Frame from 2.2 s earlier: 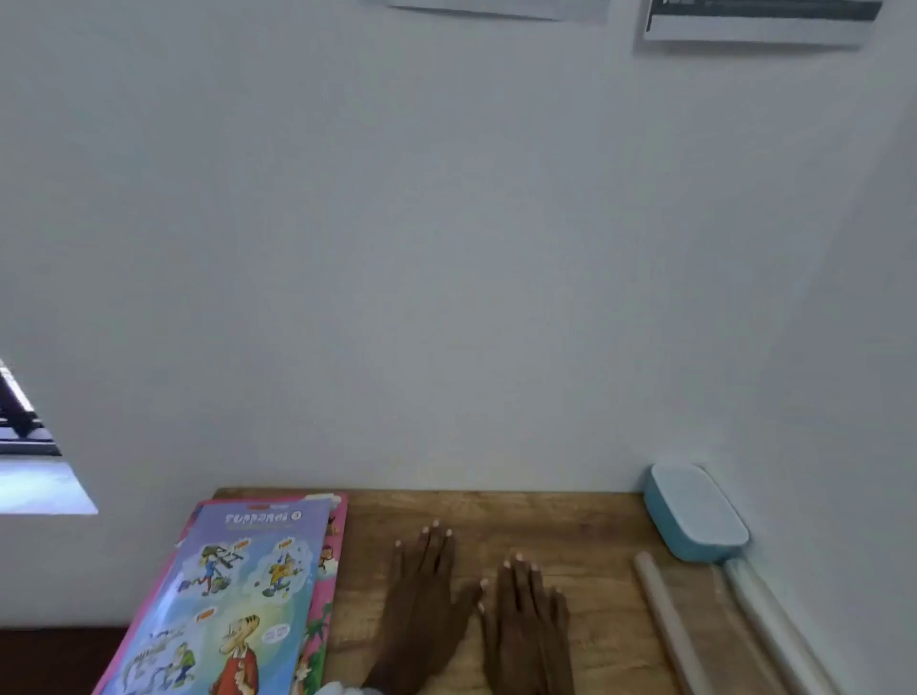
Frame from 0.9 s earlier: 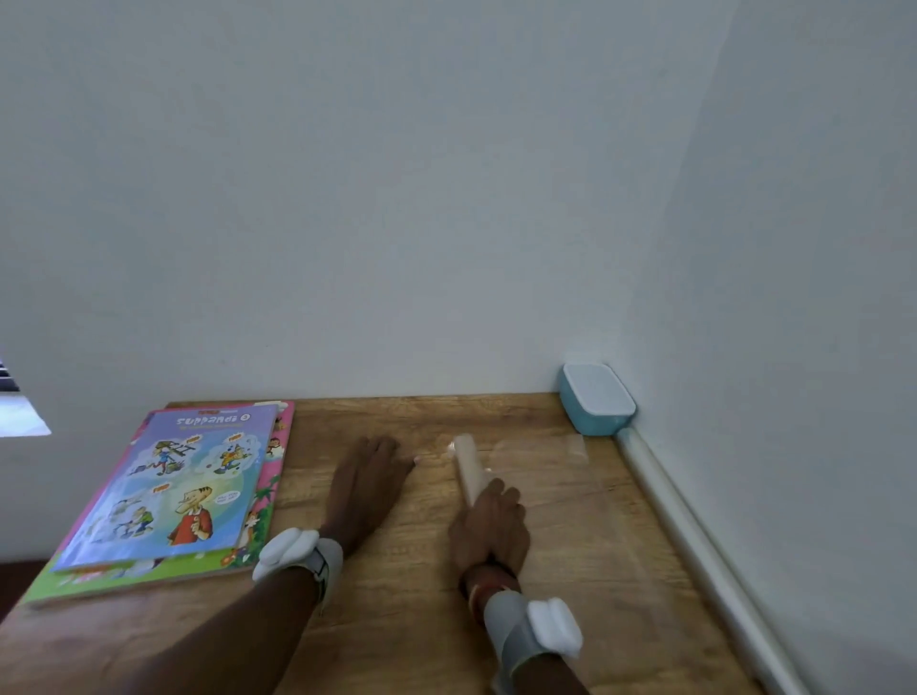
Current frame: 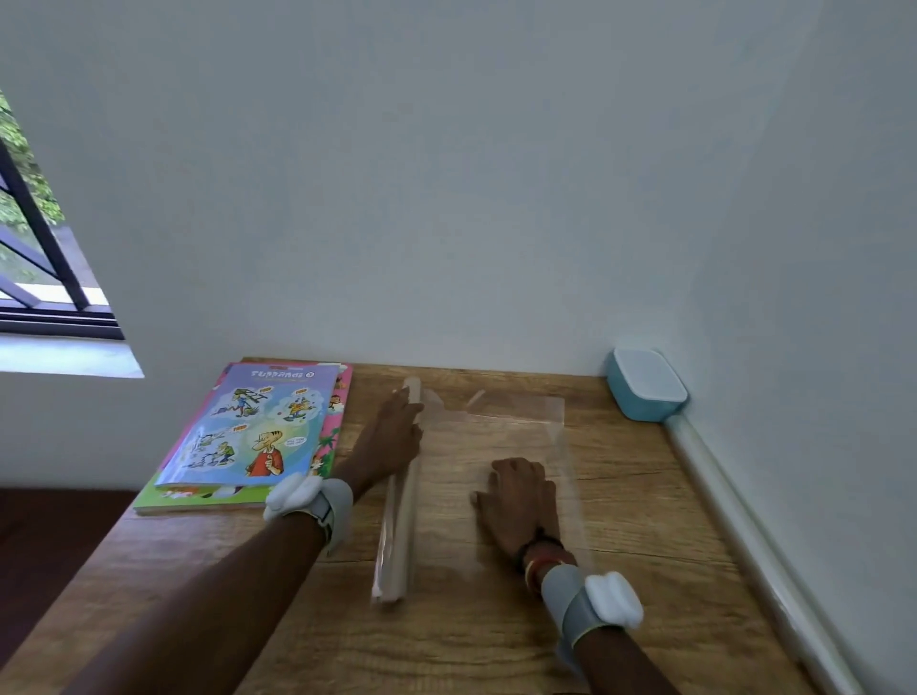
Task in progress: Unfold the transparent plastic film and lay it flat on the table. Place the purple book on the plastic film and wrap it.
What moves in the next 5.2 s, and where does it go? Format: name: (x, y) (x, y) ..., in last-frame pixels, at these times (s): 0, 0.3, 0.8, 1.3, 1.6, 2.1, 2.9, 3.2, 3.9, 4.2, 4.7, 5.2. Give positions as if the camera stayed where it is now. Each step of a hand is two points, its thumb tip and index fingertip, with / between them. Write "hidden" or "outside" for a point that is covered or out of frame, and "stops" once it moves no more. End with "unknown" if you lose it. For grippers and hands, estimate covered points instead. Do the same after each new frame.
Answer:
transparent plastic film: (487, 484) (485, 478) (488, 485) (488, 485) (488, 485) (488, 485) (462, 483) (464, 487) (456, 493) (456, 493) (468, 496) (565, 496)
purple comic book: (254, 423) (254, 423) (261, 420) (274, 393) (432, 420) (496, 461) (533, 500) (533, 498) (528, 495) (536, 499) stops
brown cardboard tube: (401, 484) (385, 478) (379, 475) (379, 475) (379, 475) (379, 475) (379, 475) (379, 475) (362, 476) (349, 466) (398, 486) (660, 475)
left hand: (418, 429)/(419, 404) (409, 415)/(409, 404) (281, 425)/(203, 434) (293, 368)/(257, 389) (420, 384)/(413, 403) (462, 456)/(449, 473) (486, 485)/(460, 483) (497, 483)/(458, 488) (429, 466)/(400, 441) (360, 466)/(329, 452) (387, 436)/(384, 432) (586, 432)/(578, 431)
right hand: (477, 484)/(492, 459) (439, 459)/(451, 436) (289, 481)/(311, 453) (304, 426)/(347, 424) (456, 409)/(451, 422) (514, 458)/(533, 468) (542, 488)/(582, 491) (564, 493)/(579, 490) (572, 471)/(589, 461) (454, 461)/(463, 459) (388, 468)/(403, 471) (632, 456)/(645, 446)

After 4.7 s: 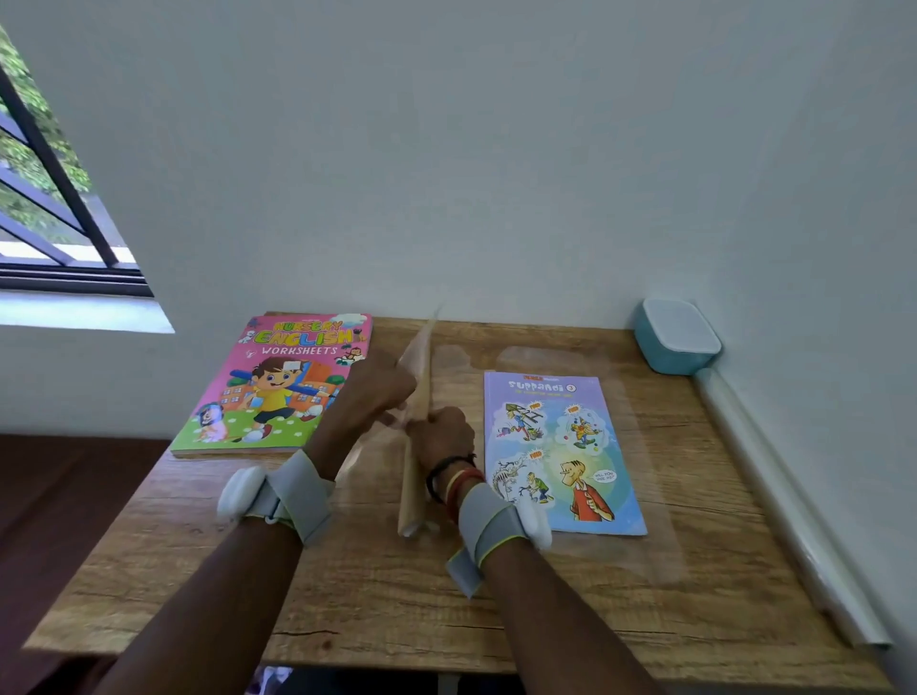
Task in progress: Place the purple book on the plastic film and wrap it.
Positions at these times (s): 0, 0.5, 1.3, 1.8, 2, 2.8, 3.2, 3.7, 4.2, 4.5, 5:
transparent plastic film: (487, 444) (586, 444) (567, 461) (575, 469) (522, 480) (477, 477) (474, 474) (473, 479) (475, 467) stops
purple comic book: (557, 449) (557, 449) (559, 456) (562, 481) (516, 496) (476, 487) (476, 487) (478, 487) (478, 487) (478, 480) (477, 479)
brown cardboard tube: (417, 433) (688, 425) (706, 468) stops
left hand: (406, 386)/(403, 383) (610, 381)/(602, 381) (595, 380)/(561, 355) (538, 386)/(488, 393) (476, 391)/(419, 409) (419, 395)/(409, 393) (430, 410)/(404, 396) (414, 410)/(393, 395) (403, 393)/(393, 393) (396, 388)/(394, 390) (386, 357)/(383, 359)
right hand: (408, 417)/(424, 421) (658, 406)/(672, 397) (608, 463)/(654, 452) (620, 447)/(627, 446) (562, 444)/(567, 435) (565, 393)/(591, 399) (560, 427)/(607, 416) (596, 409)/(596, 392) (599, 394)/(595, 384) (490, 401)/(510, 393) (495, 401)/(509, 413)

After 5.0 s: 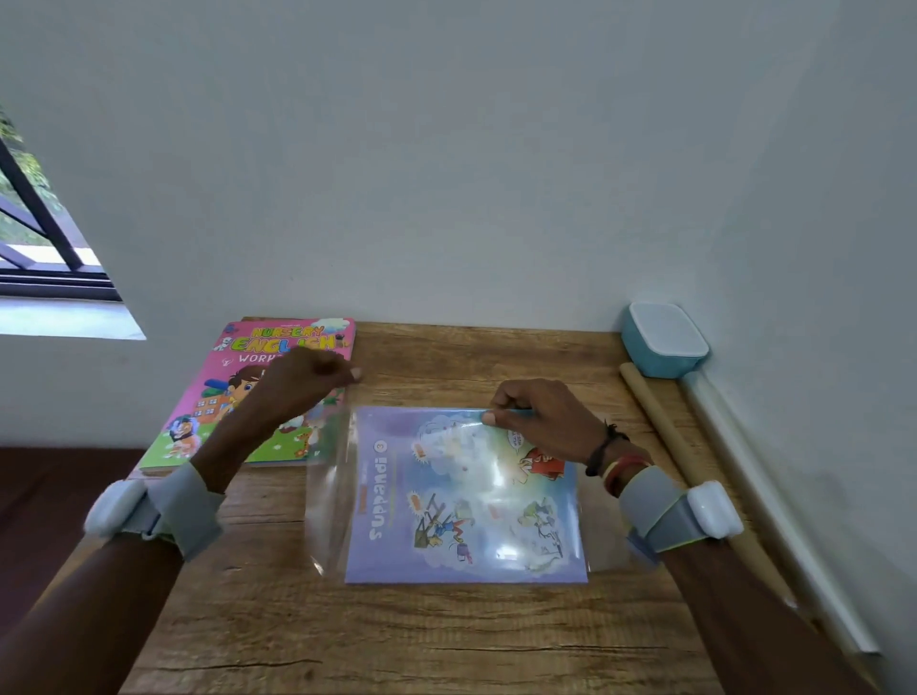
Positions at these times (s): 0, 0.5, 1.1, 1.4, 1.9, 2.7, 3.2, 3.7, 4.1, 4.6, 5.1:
transparent plastic film: (461, 484) (463, 496) (463, 495) (462, 494) (465, 479) (462, 462) (476, 460) (468, 455) (473, 452) (475, 442) (472, 390)
purple comic book: (466, 492) (463, 500) (463, 503) (460, 505) (465, 484) (462, 469) (477, 464) (472, 459) (475, 456) (481, 444) (476, 397)
left hand: (370, 366)/(366, 368) (431, 417)/(391, 423) (438, 417)/(435, 396) (439, 411)/(436, 416) (433, 395)/(428, 387) (414, 438)/(382, 402) (459, 442)/(451, 429) (479, 435)/(462, 409) (499, 417)/(475, 406) (493, 401)/(474, 409) (397, 297)/(450, 353)
right hand: (483, 411)/(498, 423) (505, 418)/(526, 434) (483, 413)/(486, 422) (439, 434)/(449, 438) (446, 433)/(450, 427) (542, 432)/(551, 408) (490, 445)/(500, 414) (573, 442)/(599, 452) (560, 446)/(533, 474) (482, 455)/(493, 458) (467, 457)/(466, 404)

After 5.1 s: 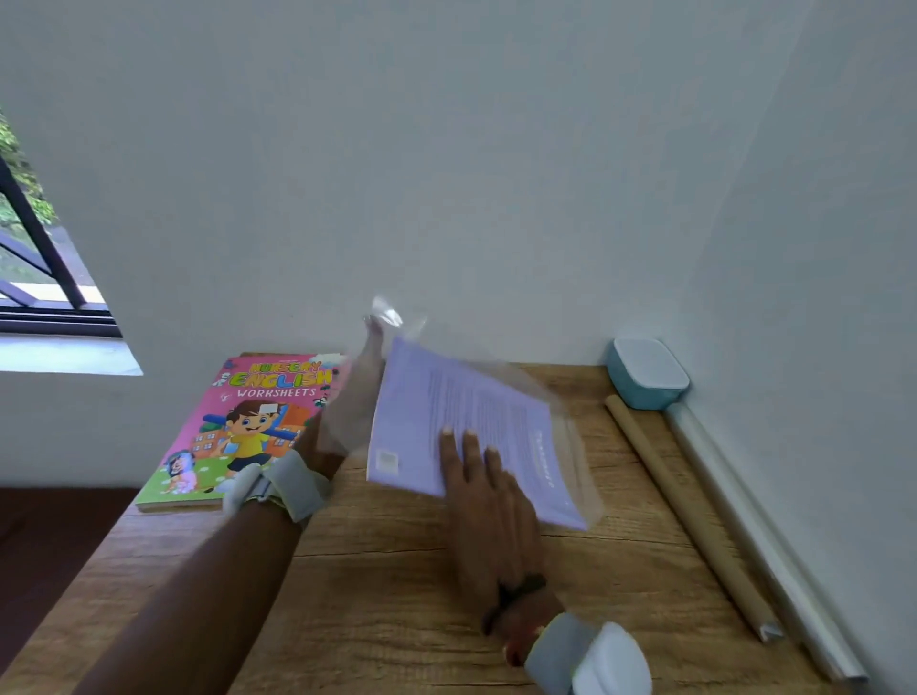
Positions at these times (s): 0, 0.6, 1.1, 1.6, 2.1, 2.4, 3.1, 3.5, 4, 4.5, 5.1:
transparent plastic film: (466, 423) (459, 510) (458, 515) (459, 510) (456, 513) (459, 502) (460, 509) (462, 511) (460, 517) (462, 522) (485, 535)
purple comic book: (470, 430) (462, 517) (460, 519) (462, 518) (461, 518) (464, 513) (460, 510) (462, 513) (461, 516) (463, 520) (478, 525)
left hand: (396, 335)/(445, 387) (424, 430)/(396, 458) (448, 455)/(429, 475) (420, 462)/(410, 447) (417, 444)/(415, 434) (424, 452)/(419, 435) (405, 441)/(411, 447) (424, 448)/(416, 452) (415, 454)/(392, 461) (436, 422)/(400, 407) (474, 484)/(475, 459)
right hand: (462, 488)/(460, 436) (397, 562)/(440, 535) (422, 558)/(445, 541) (468, 468)/(492, 416) (476, 475)/(499, 450) (485, 464)/(506, 438) (501, 420)/(521, 426) (489, 445)/(516, 449) (556, 457)/(581, 459) (451, 483)/(478, 458) (469, 460)/(466, 434)

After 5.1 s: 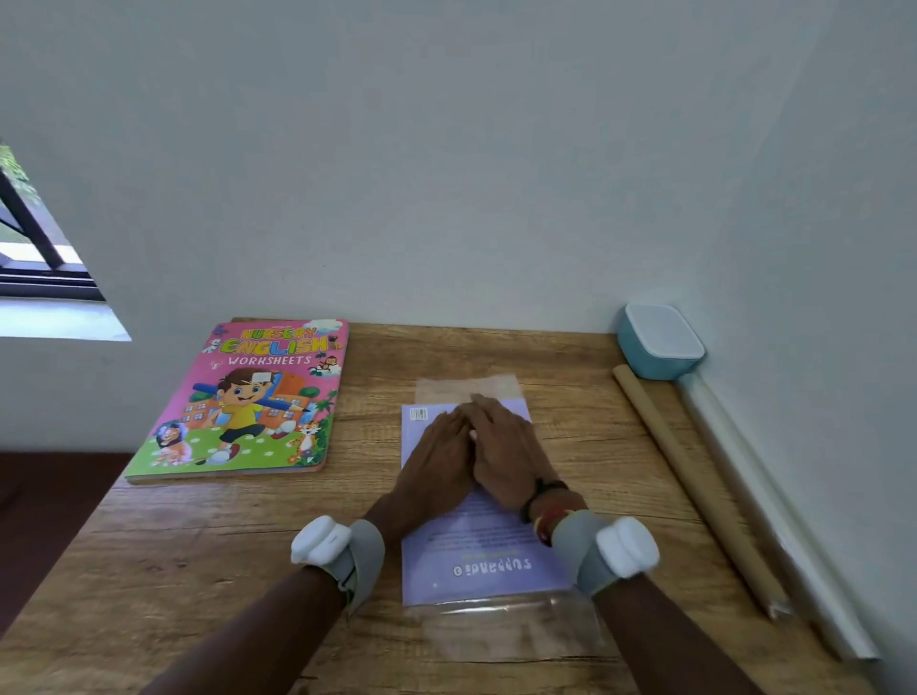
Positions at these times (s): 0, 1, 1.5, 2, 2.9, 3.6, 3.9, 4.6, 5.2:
transparent plastic film: (487, 509) (474, 494) (478, 505) (475, 499) (474, 504) (484, 516) (485, 519) (489, 529) (489, 515)
purple comic book: (480, 499) (471, 486) (475, 498) (473, 490) (472, 492) (481, 509) (482, 510) (485, 522) (488, 515)
left hand: (476, 457)/(477, 431) (427, 407)/(401, 387) (437, 404)/(408, 392) (448, 380)/(444, 399) (449, 359)/(435, 402) (443, 371)/(431, 413) (428, 397)/(404, 424) (435, 416)/(427, 414) (451, 401)/(463, 400)
right hand: (471, 433)/(468, 405) (479, 409)/(511, 407) (489, 389)/(516, 380) (490, 380)/(496, 369) (497, 341)/(480, 332) (481, 378)/(504, 386) (490, 384)/(514, 397) (500, 401)/(516, 419) (408, 509)/(451, 464)

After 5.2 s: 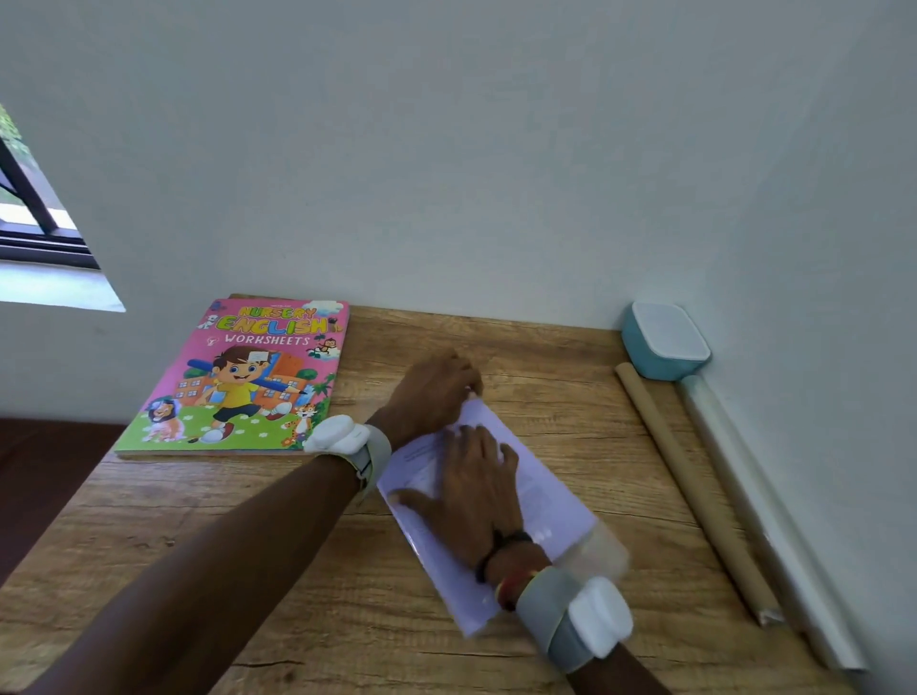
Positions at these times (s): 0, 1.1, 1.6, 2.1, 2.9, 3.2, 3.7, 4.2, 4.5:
transparent plastic film: (484, 509) (470, 479) (466, 501) (478, 499) (473, 494) (474, 499) (472, 503) stops
purple comic book: (483, 509) (475, 475) (468, 497) (478, 496) (473, 490) (476, 495) (473, 500) stops
left hand: (451, 391)/(463, 391) (456, 434)/(447, 396) (463, 425)/(465, 415) (429, 404)/(416, 401) (416, 370)/(408, 349) (429, 372)/(421, 388) (424, 381)/(414, 404) (426, 390)/(409, 410) (422, 396)/(403, 393)
right hand: (403, 500)/(448, 456) (430, 529)/(470, 458) (456, 511)/(474, 466) (472, 410)/(483, 404) (424, 401)/(452, 389) (449, 392)/(478, 404) (483, 400)/(502, 409) (492, 407)/(494, 404) (486, 405)/(477, 399)

